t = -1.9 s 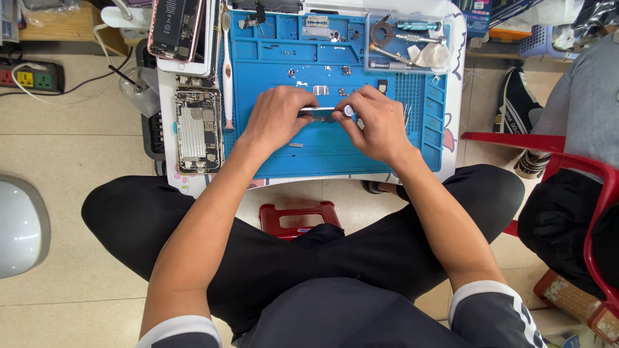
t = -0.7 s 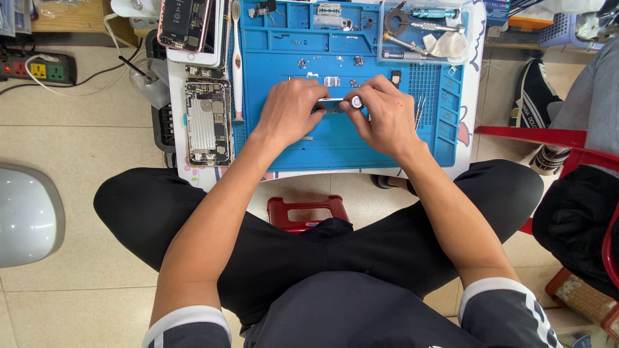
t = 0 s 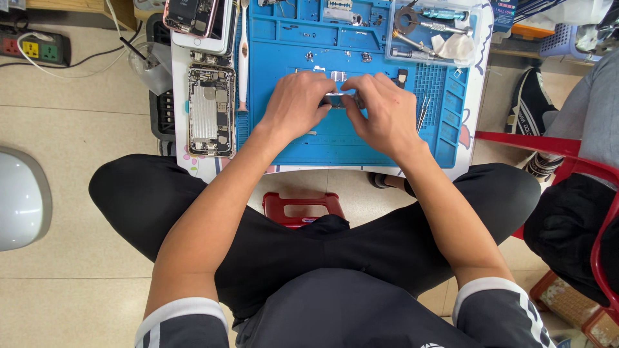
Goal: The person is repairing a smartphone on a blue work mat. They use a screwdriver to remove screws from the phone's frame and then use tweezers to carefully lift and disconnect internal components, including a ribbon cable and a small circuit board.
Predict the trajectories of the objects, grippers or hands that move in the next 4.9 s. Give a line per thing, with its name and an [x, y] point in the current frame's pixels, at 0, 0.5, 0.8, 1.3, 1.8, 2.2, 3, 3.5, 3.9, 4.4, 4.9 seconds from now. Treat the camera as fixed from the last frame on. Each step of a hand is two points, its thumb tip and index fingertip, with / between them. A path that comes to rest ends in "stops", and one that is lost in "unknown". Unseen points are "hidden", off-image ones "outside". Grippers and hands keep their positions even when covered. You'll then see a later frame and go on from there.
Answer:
silver precision screwdriver: [352, 99] hidden hidden hidden hidden hidden hidden hidden [457, 36] [441, 45] [438, 45]
right hand: [346, 93]/[345, 90] [345, 86]/[338, 82] [348, 87]/[345, 81] [355, 90]/[349, 85] [351, 91]/[346, 85] [353, 96]/[345, 87] [354, 96]/[346, 88] [365, 97]/[356, 92] [465, 41]/[460, 31] [447, 50]/[443, 41] [420, 114]/[429, 109]

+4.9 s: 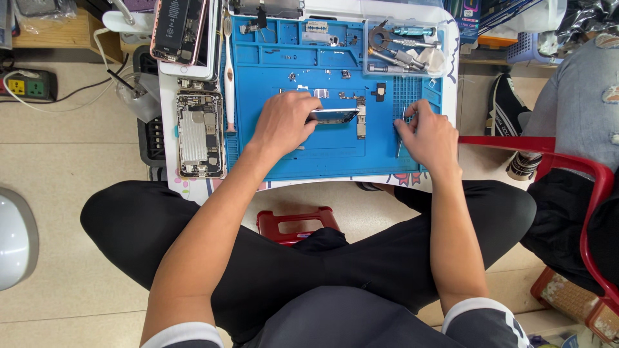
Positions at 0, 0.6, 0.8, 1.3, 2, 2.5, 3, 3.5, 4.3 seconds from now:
metal tweezers: [402, 130] [369, 143] [362, 126] [349, 126] [351, 124] [351, 124] [351, 124] [347, 128] [420, 100]
right hand: [400, 123]/[407, 118] [361, 139]/[369, 127] [347, 131]/[350, 137] [339, 125]/[340, 123] [339, 123]/[339, 124] [338, 122]/[338, 123] [338, 122]/[338, 124] [334, 129]/[333, 130] [410, 107]/[413, 88]

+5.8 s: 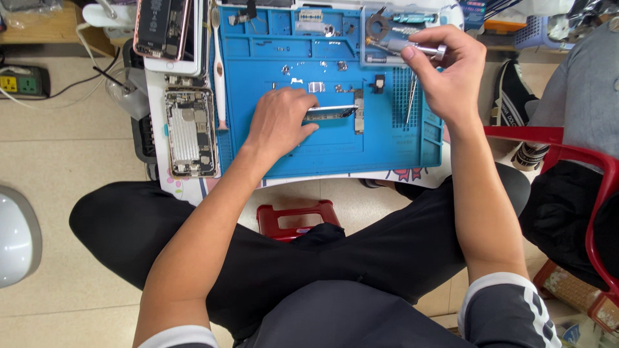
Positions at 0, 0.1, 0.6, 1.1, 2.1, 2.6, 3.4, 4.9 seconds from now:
silver precision screwdriver: [410, 48] [393, 65] [339, 109] [327, 114] hidden hidden hidden hidden
left hand: [317, 127]/[315, 107] [317, 128]/[315, 107] [318, 129]/[312, 109] [304, 118]/[309, 113] [306, 125]/[296, 119] [298, 116]/[298, 115] stops
right hand: [405, 47]/[410, 41] [390, 62]/[391, 56] [329, 106]/[334, 108] [317, 110]/[328, 112] [313, 100]/[319, 103] [321, 106]/[311, 103] [328, 107]/[314, 100] [333, 104]/[315, 101]

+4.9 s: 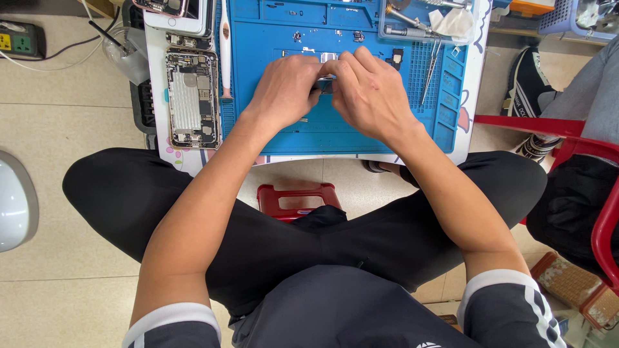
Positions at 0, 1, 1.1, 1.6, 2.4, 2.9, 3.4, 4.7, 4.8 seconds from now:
silver precision screwdriver: hidden [441, 1] [440, 4] [433, 17] stops
metal tweezers: [430, 72] [430, 72] [430, 72] [430, 72] [422, 92] [368, 99] [354, 97] stops
left hand: [312, 88]/[313, 85] [326, 89]/[326, 79] [325, 88]/[324, 80] [325, 88]/[324, 79] [322, 87]/[328, 78] [313, 92]/[328, 78] stops
right hand: [348, 74]/[330, 70] outside [455, 7]/[449, 3] [449, 31]/[449, 19] [425, 79]/[434, 60] [347, 97]/[342, 91] [337, 97]/[339, 93] stops

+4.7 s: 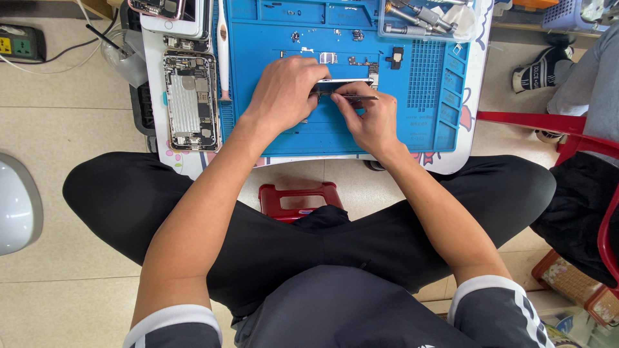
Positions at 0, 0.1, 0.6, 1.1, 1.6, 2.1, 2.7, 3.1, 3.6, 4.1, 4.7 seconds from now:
metal tweezers: [351, 97] [350, 97] [350, 98] [350, 97] [353, 96] [347, 97] [347, 95] [378, 91] outside [368, 1] [400, 1]
right hand: [335, 95]/[337, 94] [334, 95]/[336, 94] [334, 97]/[336, 95] [332, 96]/[337, 96] [336, 99]/[340, 99] [331, 96]/[333, 93] [330, 94]/[331, 92] [349, 88]/[350, 91] outside/[354, 7] [343, 1]/[346, 3] outside/[365, 1]

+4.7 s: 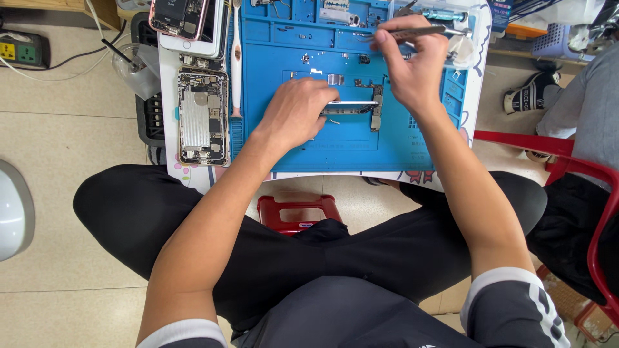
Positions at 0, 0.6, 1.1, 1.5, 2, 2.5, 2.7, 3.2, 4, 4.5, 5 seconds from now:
metal tweezers: [408, 33] [358, 129] [354, 124] [354, 123] [354, 123] [363, 123] [407, 102] [387, 28] [390, 25] [374, 123] [362, 124]
right hand: [379, 30]/[376, 31] [341, 125]/[340, 123] [337, 122]/[340, 119] [336, 122]/[338, 119] [340, 119]/[339, 118] [345, 120]/[344, 119] [374, 95]/[375, 98] [363, 26]/[361, 37] [366, 23]/[366, 27] [357, 123]/[356, 122] [353, 120]/[351, 120]

